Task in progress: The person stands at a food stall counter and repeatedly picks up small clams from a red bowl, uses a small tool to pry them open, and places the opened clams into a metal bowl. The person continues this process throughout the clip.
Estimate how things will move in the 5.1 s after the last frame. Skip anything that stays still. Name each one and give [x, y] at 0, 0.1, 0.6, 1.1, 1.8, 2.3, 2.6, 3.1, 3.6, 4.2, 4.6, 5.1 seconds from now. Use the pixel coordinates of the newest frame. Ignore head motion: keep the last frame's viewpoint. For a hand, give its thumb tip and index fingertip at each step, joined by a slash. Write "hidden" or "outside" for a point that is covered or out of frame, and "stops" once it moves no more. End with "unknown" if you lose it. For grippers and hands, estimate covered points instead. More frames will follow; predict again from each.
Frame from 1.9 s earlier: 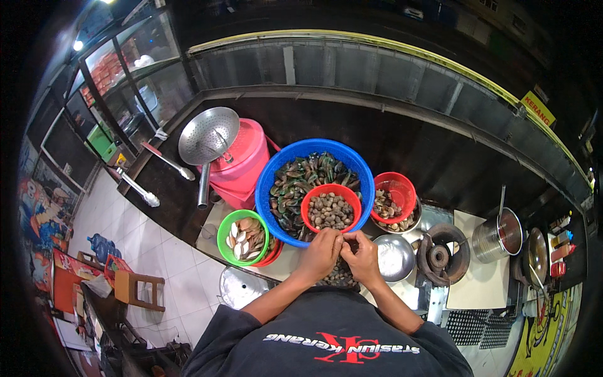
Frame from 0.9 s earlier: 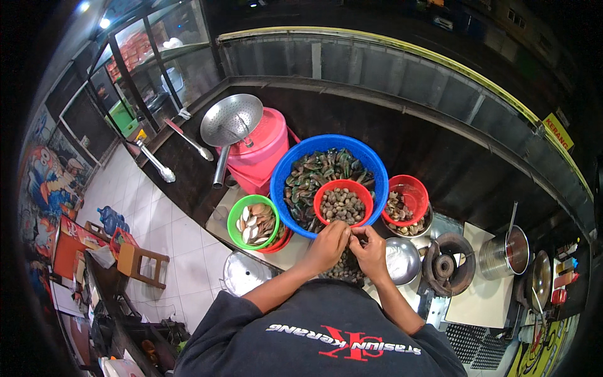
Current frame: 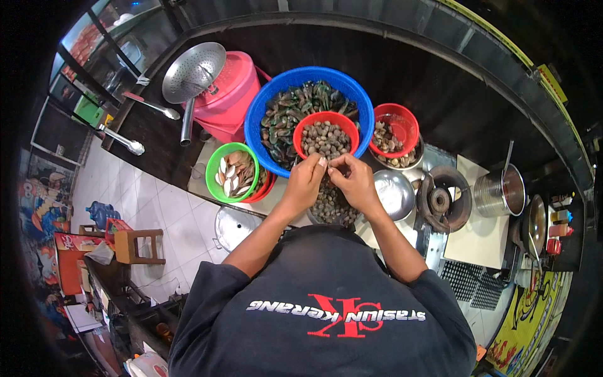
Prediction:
small gray-brown clam: hidden hidden hidden hidden hidden hidden [323, 206] [325, 187] [323, 186] [349, 197] [352, 201] [342, 190]
ribbed brown clam: hidden hidden hidden hidden hidden hidden hidden hidden hidden hidden [324, 129] [223, 162]
left hand: [323, 162]/[320, 168] [322, 162]/[319, 169] [324, 159]/[321, 165] [311, 139]/[304, 128] [250, 296]/[251, 290] [274, 236]/[275, 235] [298, 205]/[300, 204] [321, 187]/[322, 185] [321, 186]/[318, 183] [314, 140]/[323, 136] [324, 133]/[328, 129] [184, 164]/[245, 171]
right hand: [331, 171]/[332, 167] [331, 172]/[331, 169] [331, 169]/[333, 167] [342, 186]/[341, 185] [319, 208]/[321, 204] [320, 203]/[323, 200] [325, 203]/[323, 202] [327, 190]/[328, 187] [325, 187]/[325, 183] [354, 198]/[354, 194] [357, 203]/[356, 201] [347, 189]/[346, 187]

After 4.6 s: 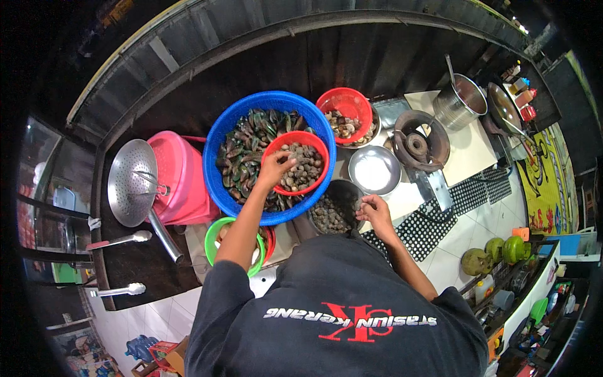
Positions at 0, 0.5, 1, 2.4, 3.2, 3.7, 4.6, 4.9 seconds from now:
small gray-brown clam: [358, 205] [341, 200] [351, 201] hidden hidden hidden hidden hidden
ribbed brown clam: [291, 158] [336, 332] [340, 354] [336, 200] stops
left hand: [294, 162]/[293, 155] [304, 363]/[366, 324] outside/[358, 339] [332, 205]/[331, 195] [329, 208]/[327, 197] stops
right hand: [363, 204]/[360, 202] [345, 197]/[343, 195] [355, 199]/[351, 195] [342, 198]/[340, 195] [338, 202]/[336, 199] stops

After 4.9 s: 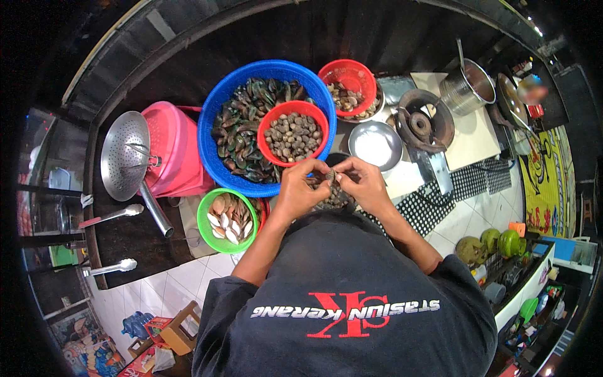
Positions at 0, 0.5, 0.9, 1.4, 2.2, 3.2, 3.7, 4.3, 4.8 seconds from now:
ribbed brown clam: [333, 176] [352, 178] [352, 177] [351, 176] hidden hidden hidden hidden hidden
small gray-brown clam: hidden hidden hidden hidden hidden hidden [332, 184] [364, 170] [360, 174]
left hand: [326, 183]/[326, 170] [345, 188]/[343, 174] [350, 187]/[345, 174] [350, 186]/[345, 173] [312, 140]/[292, 125] [305, 292]/[297, 293] [331, 192]/[324, 183] [361, 178]/[356, 167] [360, 183]/[353, 171]
right hand: [338, 175]/[335, 173] [356, 177]/[354, 172] [356, 176]/[355, 172] [356, 175]/[353, 171] [354, 168]/[348, 161] [334, 212]/[333, 209] [332, 184]/[332, 178] [371, 168]/[362, 163] [365, 174]/[358, 167]

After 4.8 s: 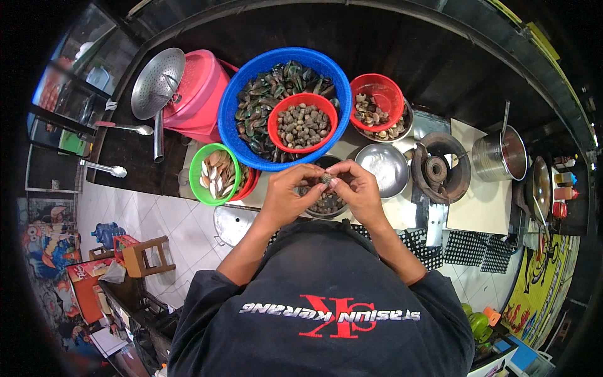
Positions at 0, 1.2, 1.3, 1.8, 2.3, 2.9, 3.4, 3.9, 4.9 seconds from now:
small gray-brown clam: [327, 178] [319, 162] [319, 161] [319, 156] [317, 149] [321, 148] [318, 153] [316, 157] [317, 158]
left hand: [322, 186]/[321, 172] [313, 169]/[311, 155] [313, 168]/[311, 153] [312, 163]/[311, 149] [310, 157]/[310, 146] [315, 157]/[316, 143] [311, 161]/[312, 144] [310, 165]/[310, 149] [309, 166]/[309, 151]
right hand: [332, 180]/[329, 171] [325, 165]/[321, 157] [325, 164]/[321, 156] [321, 159]/[322, 151] [321, 152]/[319, 147] [326, 147]/[323, 143] [324, 154]/[320, 147] [320, 158]/[318, 151] [320, 163]/[320, 153]

